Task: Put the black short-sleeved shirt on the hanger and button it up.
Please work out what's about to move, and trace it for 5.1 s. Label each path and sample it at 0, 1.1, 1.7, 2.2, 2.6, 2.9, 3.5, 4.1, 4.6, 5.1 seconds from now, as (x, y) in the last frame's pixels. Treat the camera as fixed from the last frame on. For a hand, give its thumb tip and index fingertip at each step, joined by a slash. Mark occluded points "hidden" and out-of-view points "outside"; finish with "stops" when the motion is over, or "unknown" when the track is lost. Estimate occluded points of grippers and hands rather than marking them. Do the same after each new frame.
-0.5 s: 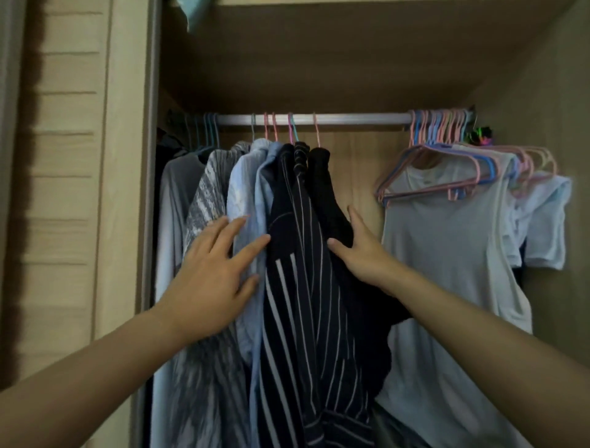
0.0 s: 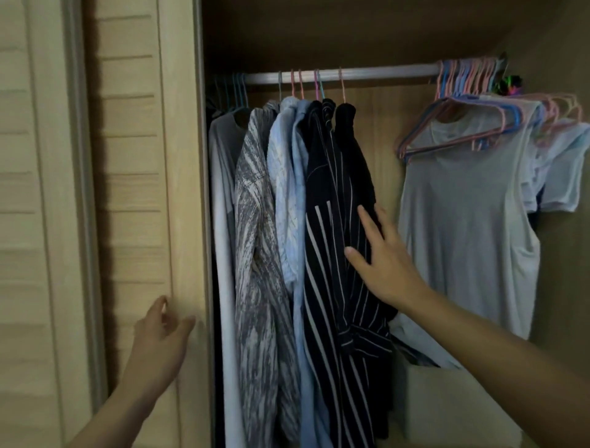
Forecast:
light wooden slatted sliding wardrobe door: (149, 222) (258, 236) (423, 252) (495, 256) (497, 287) outside outside hidden hidden hidden
left hand: (197, 317)/(165, 300) (354, 328)/(339, 328) (502, 329)/(502, 336) outside outside/(588, 351) outside unknown
right hand: (349, 246)/(362, 206) (488, 303)/(453, 289) outside outside outside outside unknown

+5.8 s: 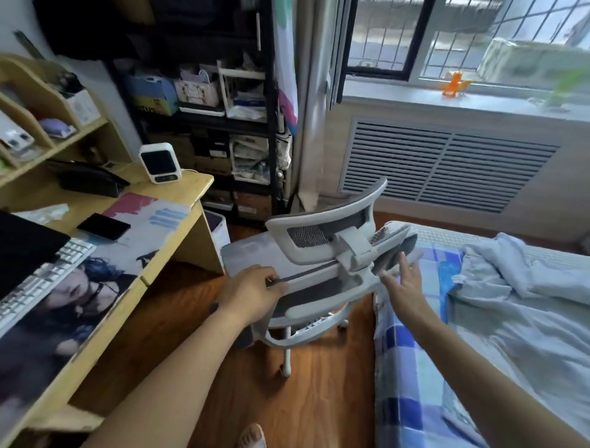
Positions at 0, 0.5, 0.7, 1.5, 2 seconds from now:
white and grey mesh office chair: (315, 285) (327, 329) (327, 324) (246, 307) (173, 296)
left hand: (288, 277)/(276, 287) (344, 293)/(343, 273) (357, 292)/(356, 281) (216, 260)/(216, 249) (77, 248)/(88, 240)
right hand: (376, 272)/(397, 251) (440, 304)/(438, 289) (435, 286)/(454, 269) (304, 246)/(326, 229) (200, 249)/(199, 258)

